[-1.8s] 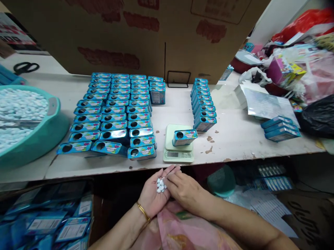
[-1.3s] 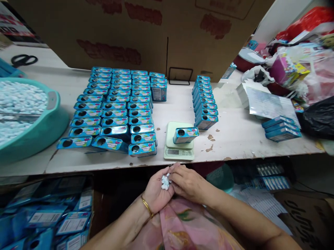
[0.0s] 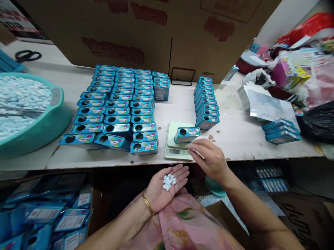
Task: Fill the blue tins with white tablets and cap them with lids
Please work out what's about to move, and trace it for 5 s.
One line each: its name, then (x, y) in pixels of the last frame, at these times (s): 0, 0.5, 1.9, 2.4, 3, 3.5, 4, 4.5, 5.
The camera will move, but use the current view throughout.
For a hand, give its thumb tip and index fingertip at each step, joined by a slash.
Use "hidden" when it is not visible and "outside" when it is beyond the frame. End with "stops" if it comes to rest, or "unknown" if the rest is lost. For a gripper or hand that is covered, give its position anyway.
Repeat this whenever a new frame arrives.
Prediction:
blue tin: (187, 135) (186, 134) (162, 97) stops
blue tin: (208, 122) (208, 122) (205, 124) (186, 140) stops
handful of white tablets: (169, 182) (165, 182) (161, 186) (163, 178) (165, 185) (163, 176) (161, 178) (165, 182) (168, 164)
left hand: (172, 168)/(182, 165) (169, 168)/(178, 166) (166, 173)/(174, 169) (165, 165)/(173, 161) (170, 169)/(173, 171) (166, 162)/(177, 159) (165, 163)/(174, 160) (169, 167)/(180, 164) (172, 151)/(181, 149)
right hand: (191, 152)/(185, 148) (193, 143)/(196, 123) (207, 124)/(207, 125) (182, 145)/(179, 139) (172, 183)/(168, 181) (187, 146)/(182, 144) (181, 150)/(175, 146) (170, 186)/(166, 183) (187, 144)/(181, 141)

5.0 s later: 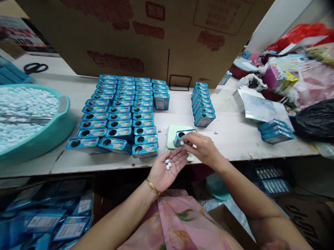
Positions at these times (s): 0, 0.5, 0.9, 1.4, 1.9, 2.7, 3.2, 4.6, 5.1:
handful of white tablets: (168, 165) (166, 172) (166, 173) (162, 178) hidden hidden hidden hidden hidden
left hand: (172, 152)/(181, 150) (170, 158)/(179, 155) (170, 160)/(178, 157) (167, 164)/(176, 163) (172, 168)/(182, 166) (165, 157)/(177, 157) (174, 172)/(182, 171) unknown
right hand: (185, 144)/(180, 142) (186, 134)/(181, 133) (187, 137)/(179, 137) (191, 150)/(183, 146) (172, 184)/(165, 180) (185, 137)/(181, 136) (201, 151)/(196, 149) (192, 180)/(188, 178) (190, 183)/(185, 181)

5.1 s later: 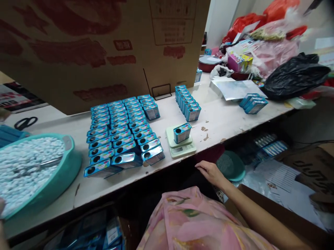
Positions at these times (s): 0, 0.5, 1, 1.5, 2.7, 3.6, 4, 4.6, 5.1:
blue tin: (183, 133) (183, 133) (183, 133) (183, 133) (183, 133) (183, 133) (176, 125) (154, 115) (154, 115)
handful of white tablets: hidden (114, 190) (171, 175) (173, 173) (174, 181) (175, 182) (169, 183) (166, 180) (173, 181)
right hand: (199, 168)/(195, 168) (183, 176)/(177, 174) (178, 174)/(170, 171) (178, 166)/(172, 164) (182, 169)/(177, 168) (184, 129)/(180, 125) (178, 124)/(173, 118) (181, 111)/(180, 108) (193, 117)/(194, 118)

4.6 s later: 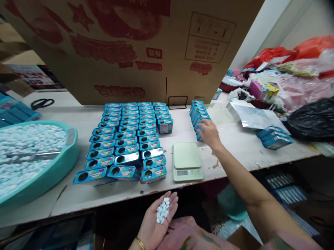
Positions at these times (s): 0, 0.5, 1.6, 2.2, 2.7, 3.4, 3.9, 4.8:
blue tin: (202, 134) (206, 137) (193, 156) stops
handful of white tablets: (163, 210) (171, 215) (178, 213) (177, 180) (177, 195) (176, 199) (179, 207) (177, 192)
left hand: (165, 198)/(169, 191) (172, 201)/(176, 195) (178, 197)/(181, 197) (176, 169)/(183, 162) (175, 182)/(180, 175) (176, 187)/(183, 181) (180, 190)/(185, 188) (177, 178)/(185, 173)
right hand: (197, 129)/(196, 126) (208, 139)/(208, 141) (185, 209)/(179, 204) (191, 156)/(187, 156) (188, 180)/(179, 174) (194, 162)/(185, 157) (188, 204)/(181, 200) (194, 152)/(189, 151)

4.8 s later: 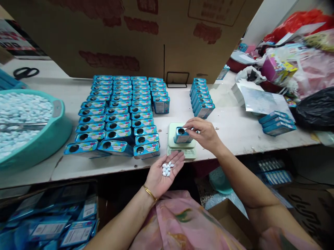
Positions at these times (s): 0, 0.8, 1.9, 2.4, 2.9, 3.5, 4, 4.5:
blue tin: (184, 135) (185, 133) (162, 111) stops
blue tin: (205, 110) (205, 110) (194, 122) (186, 132) stops
handful of white tablets: (167, 168) (160, 184) (162, 180) (166, 178) (171, 180) (174, 178) (169, 173) (166, 173)
left hand: (169, 156)/(177, 152) (165, 175)/(169, 170) (165, 169)/(170, 165) (168, 163)/(175, 160) (173, 165)/(178, 165) (174, 165)/(178, 164) (171, 160)/(177, 156) (166, 161)/(175, 156)
right hand: (188, 131)/(182, 130) (189, 137)/(186, 125) (198, 121)/(196, 120) (174, 181)/(166, 172) (176, 179)/(170, 176) (185, 169)/(178, 168) (180, 172)/(174, 170) (185, 129)/(182, 129)

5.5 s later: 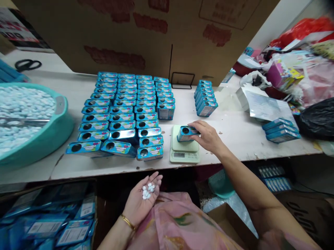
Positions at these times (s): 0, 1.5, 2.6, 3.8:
blue tin: (188, 133) (167, 117) stops
handful of white tablets: (148, 190) (174, 170) (182, 176) (176, 173)
left hand: (151, 179)/(156, 172) (177, 159)/(183, 157) (185, 165)/(192, 165) (178, 162)/(185, 160)
right hand: (190, 135)/(187, 126) (202, 144)/(199, 138) (212, 154)/(206, 151) (208, 125)/(201, 124)

